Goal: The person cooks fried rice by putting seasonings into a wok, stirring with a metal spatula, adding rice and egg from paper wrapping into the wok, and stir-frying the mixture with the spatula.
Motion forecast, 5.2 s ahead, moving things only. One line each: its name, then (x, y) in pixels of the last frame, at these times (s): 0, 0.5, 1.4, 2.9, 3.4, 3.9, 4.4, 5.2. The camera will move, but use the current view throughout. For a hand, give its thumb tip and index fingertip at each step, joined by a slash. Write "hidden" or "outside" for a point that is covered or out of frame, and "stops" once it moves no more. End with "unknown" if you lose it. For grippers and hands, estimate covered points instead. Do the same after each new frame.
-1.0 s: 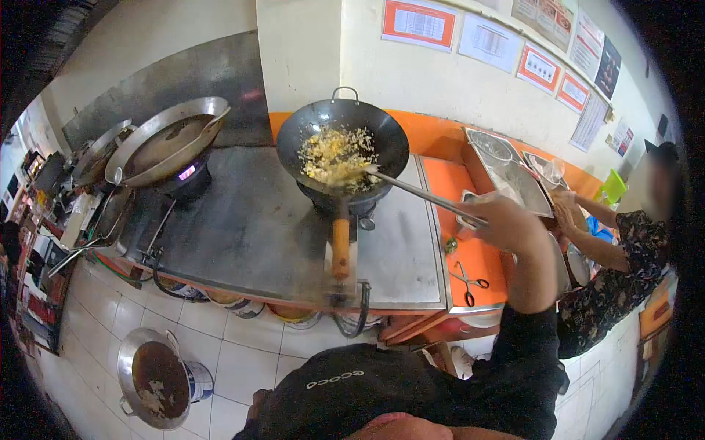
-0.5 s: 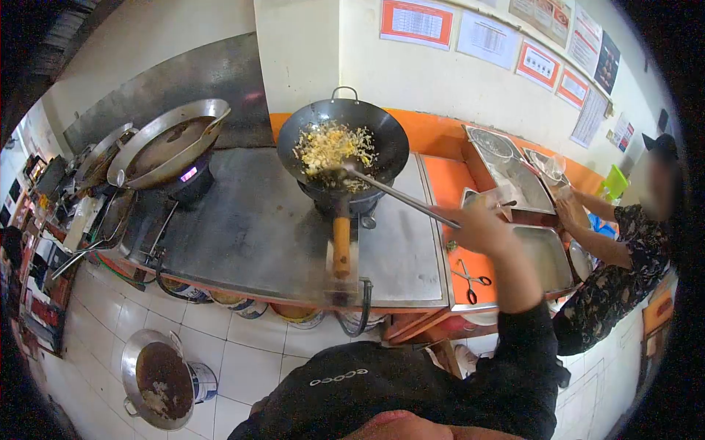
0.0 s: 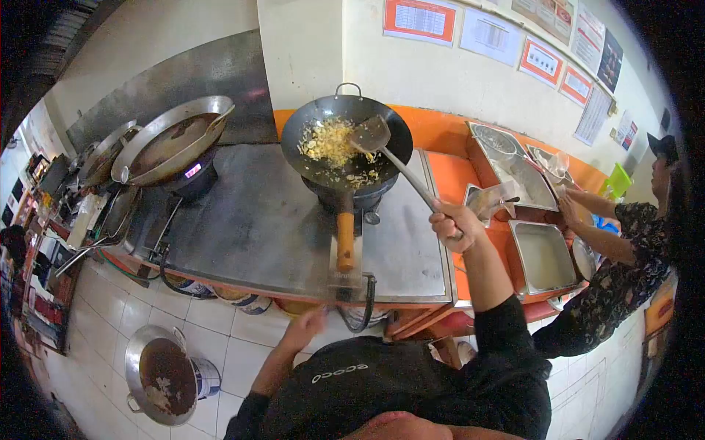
metal spatula: (403, 169) (389, 195) (379, 189) (351, 163) (360, 168) (362, 160) (367, 160) (373, 147)
black wok with wooden handle: (347, 146) (370, 154) (369, 150) (348, 148) stops
left hand: (317, 320)/(320, 315) (356, 237)/(361, 242) (352, 241)/(360, 243) (258, 387)/(254, 389) (250, 359)/(253, 363) (252, 391)/(248, 391) (268, 391)/(265, 393) (279, 392)/(275, 393)
right hand: (437, 202)/(426, 204) (415, 227)/(390, 235) (459, 267)/(450, 267) (393, 200)/(393, 183) (413, 208)/(415, 196) (405, 197)/(411, 196) (416, 195)/(409, 175) (411, 182)/(401, 162)

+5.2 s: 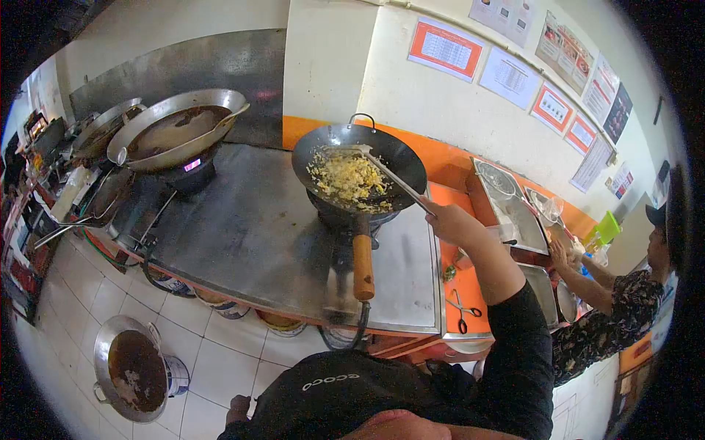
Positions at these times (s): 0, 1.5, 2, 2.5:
metal spatula: (393, 177) (376, 181) (413, 186) (409, 168)
left hand: (255, 403)/(251, 404) (252, 401)/(245, 403) (251, 400)/(248, 401) (254, 388)/(250, 387)
right hand: (426, 219)/(418, 197) (412, 226)/(405, 200) (472, 240)/(456, 217) (448, 211)/(437, 186)

